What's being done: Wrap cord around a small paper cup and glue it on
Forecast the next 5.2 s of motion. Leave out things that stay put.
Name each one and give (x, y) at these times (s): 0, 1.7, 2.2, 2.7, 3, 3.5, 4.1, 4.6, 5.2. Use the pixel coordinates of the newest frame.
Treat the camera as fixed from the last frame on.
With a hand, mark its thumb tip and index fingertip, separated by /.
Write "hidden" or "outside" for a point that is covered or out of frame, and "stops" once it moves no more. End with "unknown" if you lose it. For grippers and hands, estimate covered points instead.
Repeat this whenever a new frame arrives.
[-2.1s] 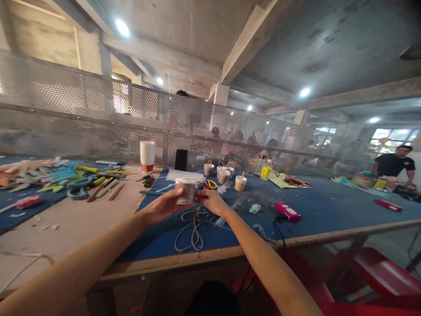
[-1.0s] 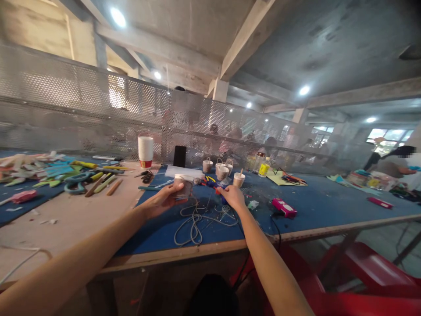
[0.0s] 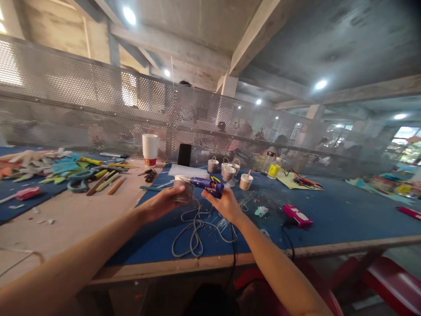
blue hot glue gun: (210, 186) (207, 190) (207, 189) (208, 188) (208, 188) (209, 187) (210, 186) (216, 181) (218, 189)
right hand: (203, 194)/(204, 197) (203, 197)/(206, 195) (203, 196)/(207, 194) (204, 195)/(208, 193) (205, 194)/(209, 193) (205, 194)/(209, 191) (206, 194)/(207, 189) (210, 187)/(210, 190) (213, 192)/(219, 196)

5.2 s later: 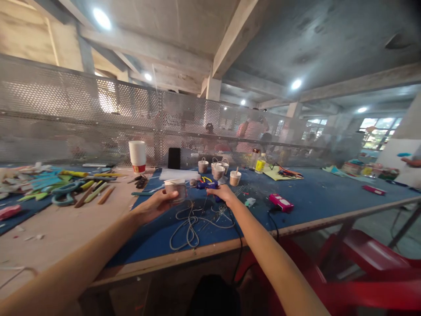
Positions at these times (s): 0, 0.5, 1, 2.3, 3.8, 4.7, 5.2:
blue hot glue gun: (209, 186) (205, 194) stops
right hand: (205, 190)/(210, 193) (205, 189)/(206, 188) (187, 187)/(189, 186) (194, 185)/(196, 187) stops

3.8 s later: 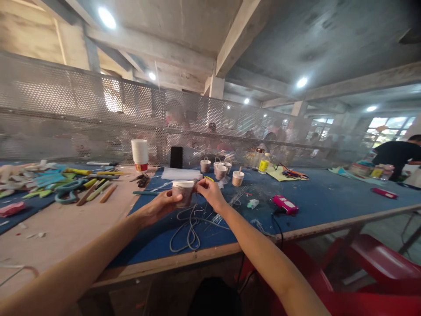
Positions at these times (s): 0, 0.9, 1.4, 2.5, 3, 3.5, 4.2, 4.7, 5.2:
small cord-wrapped paper cup: (182, 193) (182, 193) (183, 193) (174, 186) stops
blue hot glue gun: (207, 195) (207, 195) (207, 195) (207, 195) (212, 189) (211, 169) (206, 181) (200, 187) (200, 189)
left hand: (184, 197)/(191, 188) (187, 195)/(190, 188) (187, 195)/(191, 189) (175, 186)/(183, 182) (175, 186)/(182, 185) (178, 190)/(181, 187) (183, 194)/(182, 191) stops
right hand: (195, 186)/(197, 187) (195, 185)/(196, 187) (195, 187)/(196, 188) (212, 196)/(218, 197) (215, 193)/(221, 197) (211, 179)/(212, 180) (200, 188)/(199, 190) (195, 194)/(197, 197) (195, 195)/(197, 192)

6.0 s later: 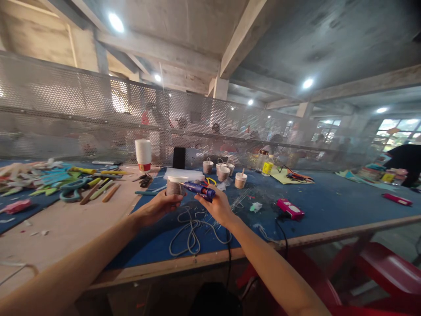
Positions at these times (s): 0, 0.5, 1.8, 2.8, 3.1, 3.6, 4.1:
blue hot glue gun: (202, 190) (202, 191) (203, 189) (204, 189) (204, 188) (213, 184) (212, 191)
left hand: (184, 197)/(186, 193) (184, 197)/(185, 194) (183, 197)/(185, 194) (180, 197)/(184, 191) (179, 197)/(183, 190) (180, 194)/(183, 190) (176, 189)/(183, 189)
right hand: (196, 197)/(201, 195) (197, 196)/(201, 195) (199, 195)/(203, 195) (199, 194)/(202, 192) (200, 194)/(201, 191) (208, 188)/(211, 192) (211, 195)/(219, 202)

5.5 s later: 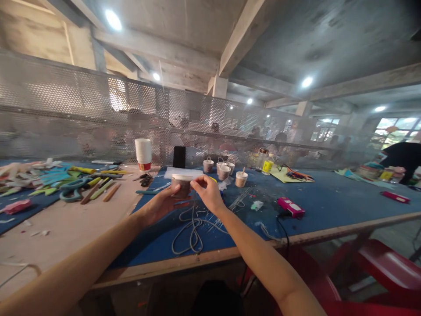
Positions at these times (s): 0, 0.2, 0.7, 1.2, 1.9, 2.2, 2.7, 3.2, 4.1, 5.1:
small cord-wrapped paper cup: (181, 186) (182, 186) (182, 186) (182, 186) (183, 188) (183, 188) (183, 189) (183, 189) (183, 189) (173, 183)
left hand: (181, 187)/(189, 184) (182, 188)/(190, 184) (182, 188)/(190, 184) (181, 188)/(191, 184) (180, 189)/(190, 185) (181, 188)/(190, 185) (189, 192)/(192, 187) (190, 195)/(192, 187) (184, 189)/(192, 187) (172, 180)/(182, 181)
right hand: (192, 182)/(194, 184) (193, 181)/(195, 183) (194, 181)/(196, 184) (194, 182)/(196, 185) (193, 184)/(195, 186) (194, 182)/(195, 185) (191, 184)/(193, 187) (191, 185)/(193, 188) (191, 184)/(193, 188) (198, 188)/(201, 191)

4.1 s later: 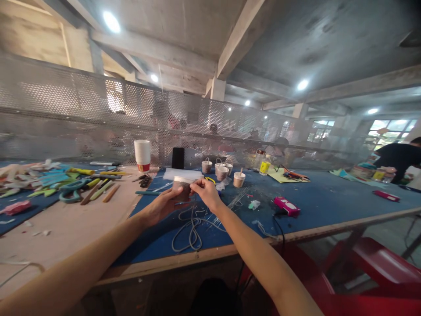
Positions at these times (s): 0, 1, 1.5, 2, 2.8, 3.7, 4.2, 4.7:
small cord-wrapped paper cup: (182, 189) (173, 183) (175, 185) stops
blue hot glue gun: hidden hidden (210, 198) (219, 184) (204, 180) (200, 185) stops
left hand: (184, 189)/(191, 187) (171, 180)/(182, 181) (174, 186)/(183, 183) (175, 186)/(183, 184) (173, 185)/(180, 182) (176, 188)/(181, 184) stops
right hand: (190, 184)/(192, 188) (197, 188)/(200, 191) (215, 199)/(222, 202) (219, 183)/(222, 190) (198, 187)/(200, 191) (198, 191)/(199, 188) stops

